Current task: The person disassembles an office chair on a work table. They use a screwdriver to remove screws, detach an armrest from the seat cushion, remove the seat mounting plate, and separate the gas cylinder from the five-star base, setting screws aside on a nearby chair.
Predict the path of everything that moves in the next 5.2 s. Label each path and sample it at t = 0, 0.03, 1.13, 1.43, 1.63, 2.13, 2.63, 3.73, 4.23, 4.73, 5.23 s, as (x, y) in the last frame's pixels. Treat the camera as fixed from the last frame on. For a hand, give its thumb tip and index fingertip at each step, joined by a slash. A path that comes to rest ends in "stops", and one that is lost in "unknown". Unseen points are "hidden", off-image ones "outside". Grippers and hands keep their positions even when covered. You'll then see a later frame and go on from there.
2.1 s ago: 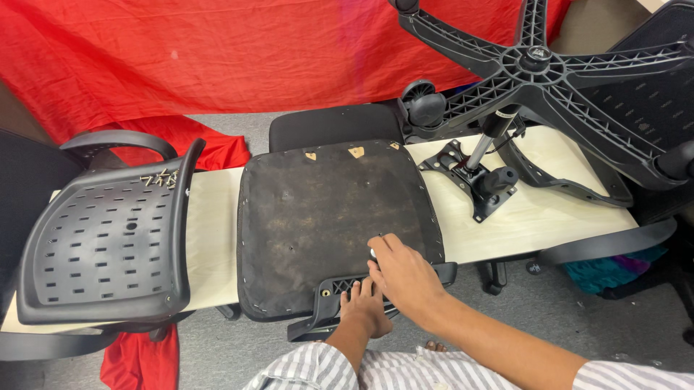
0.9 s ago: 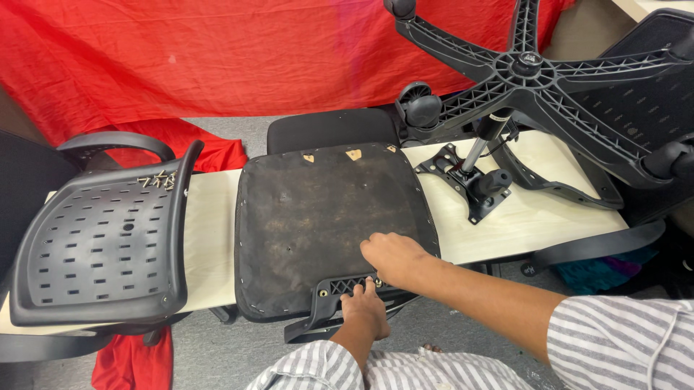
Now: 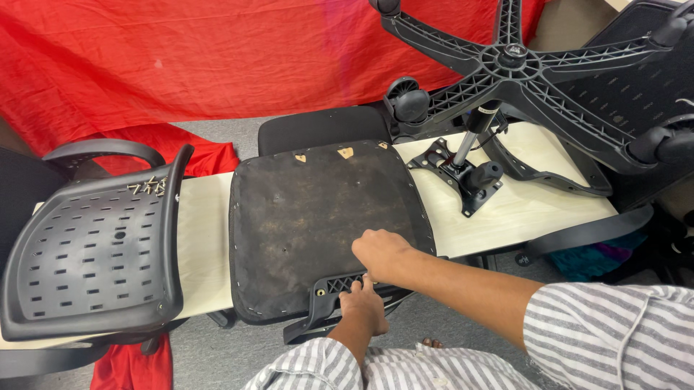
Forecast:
left hand: (380, 325)/(370, 304) (381, 325)/(370, 303) (379, 319)/(369, 302) (381, 323)/(370, 307) (381, 321)/(371, 298) (381, 322)/(370, 302) (371, 298)/(372, 286) (382, 313)/(369, 269) (381, 311)/(369, 271) (398, 308)/(366, 260) (391, 310)/(372, 272)
right hand: (368, 278)/(372, 260) (368, 278)/(372, 260) (369, 275)/(366, 258) (368, 279)/(370, 262) (371, 280)/(370, 254) (367, 273)/(370, 254) (368, 274)/(370, 258) (368, 265)/(374, 257) (369, 265)/(371, 248) (364, 265)/(371, 243) (369, 265)/(363, 239)

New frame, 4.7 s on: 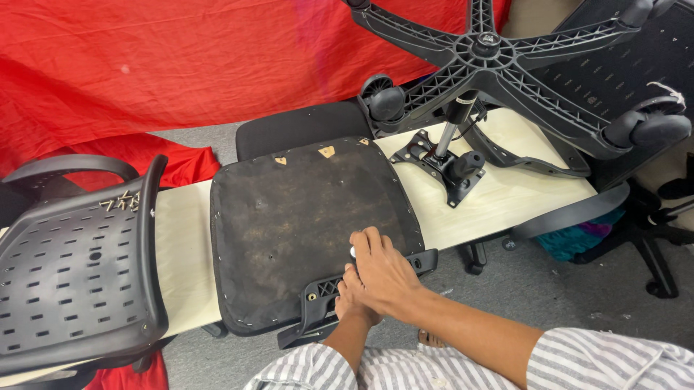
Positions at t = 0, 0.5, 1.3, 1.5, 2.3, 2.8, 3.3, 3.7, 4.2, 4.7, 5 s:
left hand: (389, 307)/(355, 261) (384, 309)/(362, 272) (387, 290)/(360, 266) (380, 285)/(368, 276) (381, 266)/(366, 267) (379, 267)/(366, 271) (360, 259)/(367, 273) (373, 265)/(367, 273) (374, 261)/(368, 274) (370, 262)/(366, 272) (373, 266)/(361, 266)
right hand: (352, 267)/(358, 245) (357, 267)/(349, 241) (350, 271)/(360, 258) (349, 272)/(359, 257) (350, 265)/(363, 251) (371, 273)/(363, 256) (351, 266)/(374, 250) (361, 264)/(368, 253) (374, 269)/(372, 265) (362, 268)/(369, 262) (344, 269)/(365, 264)

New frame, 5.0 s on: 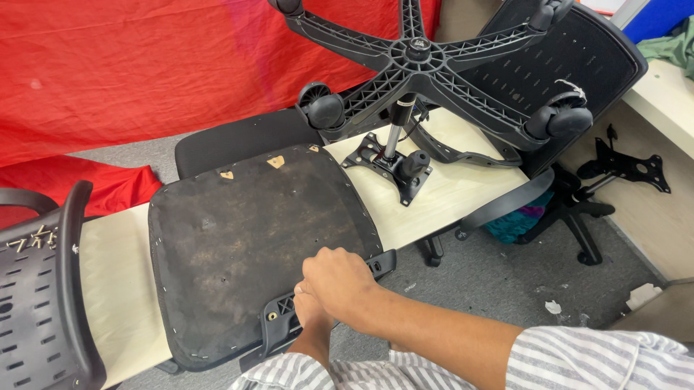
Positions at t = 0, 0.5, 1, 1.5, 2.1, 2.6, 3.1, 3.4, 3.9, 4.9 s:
left hand: (333, 279)/(322, 280) (332, 278)/(324, 283) (338, 283)/(325, 285) (331, 278)/(325, 284) (332, 278)/(325, 284) (333, 276)/(317, 281) (336, 283)/(319, 277) (324, 293)/(315, 280) (316, 295)/(309, 284) (315, 297)/(308, 286)
right hand: (297, 292)/(319, 283) (323, 288)/(314, 269) (320, 287)/(317, 283) (317, 273)/(326, 265) (308, 283)/(314, 276) (297, 277)/(316, 270) (319, 294)/(313, 271) (315, 291)/(309, 281) (316, 297)/(304, 288) (311, 296)/(308, 289)

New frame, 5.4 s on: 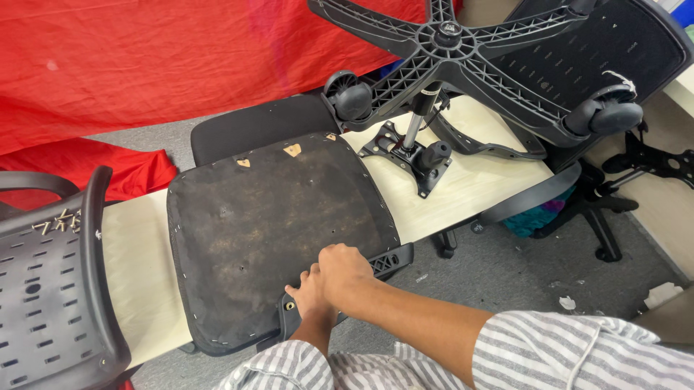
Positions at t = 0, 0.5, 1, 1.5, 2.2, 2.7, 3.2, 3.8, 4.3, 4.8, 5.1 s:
left hand: (335, 294)/(327, 276) (335, 290)/(329, 280) (328, 302)/(333, 287) (341, 314)/(335, 281) (342, 330)/(340, 298) (347, 328)/(338, 290) (350, 323)/(344, 293) (344, 327)/(334, 289) (345, 325)/(338, 288) (347, 322)/(339, 295) (349, 322)/(343, 292)
right hand: (328, 285)/(334, 271) (342, 284)/(340, 259) (345, 286)/(337, 276) (337, 287)/(336, 271) (352, 298)/(338, 274) (343, 293)/(344, 285) (339, 301)/(332, 272) (339, 290)/(340, 275) (330, 291)/(336, 268) (334, 289)/(342, 272) (328, 295)/(338, 277)

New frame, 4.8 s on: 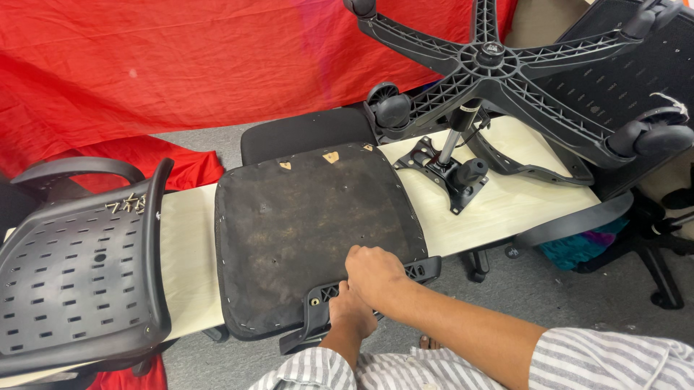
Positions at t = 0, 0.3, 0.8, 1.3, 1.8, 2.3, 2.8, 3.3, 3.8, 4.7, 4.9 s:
left hand: (367, 316)/(361, 290) (369, 316)/(365, 288) (366, 316)/(359, 281) (374, 310)/(362, 271) (378, 284)/(351, 267) (380, 269)/(357, 273) (381, 270)/(361, 275) (376, 275)/(363, 274) (376, 269)/(368, 275) (372, 272)/(364, 279) (373, 280)/(364, 279)
right hand: (357, 279)/(366, 264) (351, 284)/(362, 269) (351, 273)/(353, 257) (349, 274)/(362, 264) (348, 267)/(370, 254) (342, 265)/(367, 260) (350, 262)/(374, 250) (364, 275)/(352, 261) (359, 271)/(360, 261) (350, 271)/(365, 257) (365, 285)/(354, 270)

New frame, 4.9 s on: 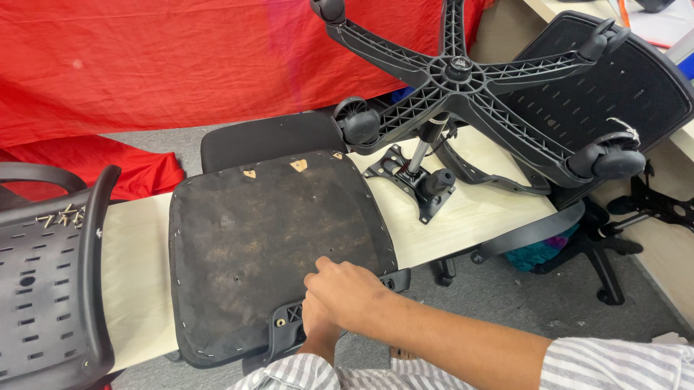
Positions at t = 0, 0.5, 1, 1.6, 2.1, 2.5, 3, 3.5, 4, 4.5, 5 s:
right hand: (335, 307)/(324, 291) (329, 295)/(330, 287) (317, 293)/(338, 283) (333, 301)/(324, 292) (315, 299)/(332, 286) (328, 303)/(327, 285) (336, 300)/(330, 292) (331, 300)/(331, 271) (332, 290)/(327, 285) (332, 287)/(333, 281) (317, 307)/(320, 270)

